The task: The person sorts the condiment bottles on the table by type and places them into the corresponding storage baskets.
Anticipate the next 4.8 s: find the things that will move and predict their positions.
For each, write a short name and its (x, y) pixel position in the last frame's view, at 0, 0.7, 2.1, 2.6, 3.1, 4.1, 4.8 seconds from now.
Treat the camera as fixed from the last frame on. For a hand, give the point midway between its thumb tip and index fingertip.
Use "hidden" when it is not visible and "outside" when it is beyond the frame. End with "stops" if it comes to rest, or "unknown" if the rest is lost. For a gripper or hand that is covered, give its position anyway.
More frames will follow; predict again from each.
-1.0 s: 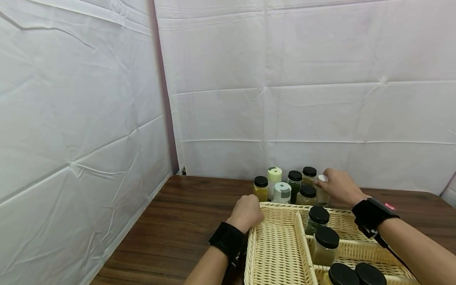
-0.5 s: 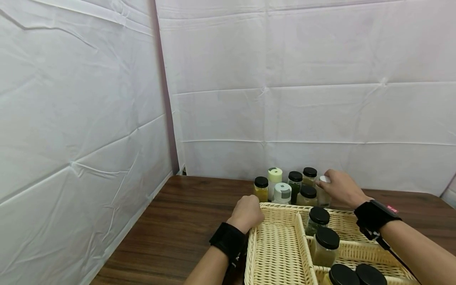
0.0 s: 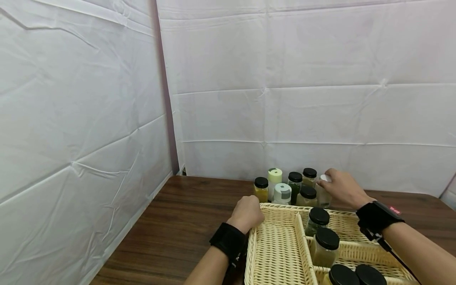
white-lidded jar of pale powder: (324, 191) (325, 187) (332, 188) (338, 190) (344, 194) (355, 198) (364, 202)
right hand: (319, 179) (319, 175) (330, 172) (336, 172) (343, 175) (358, 181) (365, 184)

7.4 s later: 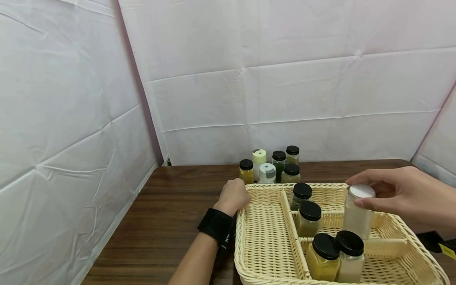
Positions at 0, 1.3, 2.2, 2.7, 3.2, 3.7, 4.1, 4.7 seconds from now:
white-lidded jar of pale powder: (358, 212) (384, 239) (377, 257) stops
right hand: (347, 190) (374, 220) (369, 239) (367, 240) (361, 227) (344, 186) (343, 177) (327, 157)

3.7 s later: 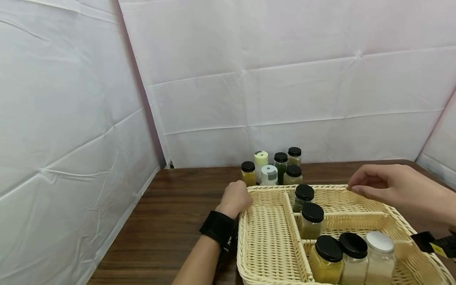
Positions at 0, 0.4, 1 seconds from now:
right hand: (347, 187) (345, 178) (329, 158)

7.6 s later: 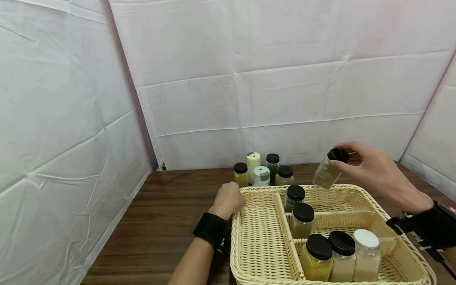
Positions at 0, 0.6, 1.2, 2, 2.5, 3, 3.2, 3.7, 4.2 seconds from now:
black-lidded jar of olive-green spice: (330, 169) (334, 188) (331, 205) (328, 217) (326, 219) stops
right hand: (330, 157) (334, 172) (327, 188) (322, 204) (320, 208) (319, 212) (319, 213) (318, 200) (328, 165)

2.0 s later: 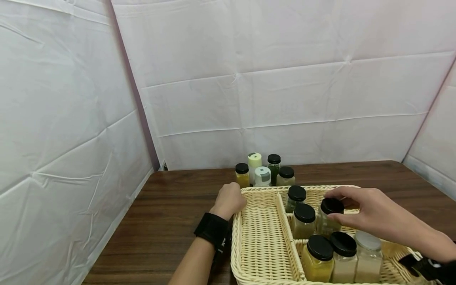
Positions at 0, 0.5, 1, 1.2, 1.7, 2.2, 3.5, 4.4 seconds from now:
right hand: (323, 204) (321, 209) (320, 213) (320, 214) (319, 201) (329, 165) (345, 184) (344, 195)

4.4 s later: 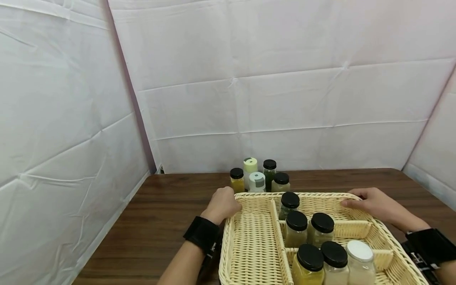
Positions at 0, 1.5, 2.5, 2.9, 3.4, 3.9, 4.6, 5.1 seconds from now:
small black-lidded jar of yellow spice: (237, 180) (237, 180) (238, 180) (237, 181) (237, 181) (233, 178) (236, 167) (244, 166)
left hand: (235, 203) (236, 167) (242, 172) (242, 173) (241, 174) (237, 167) (238, 156) (247, 154)

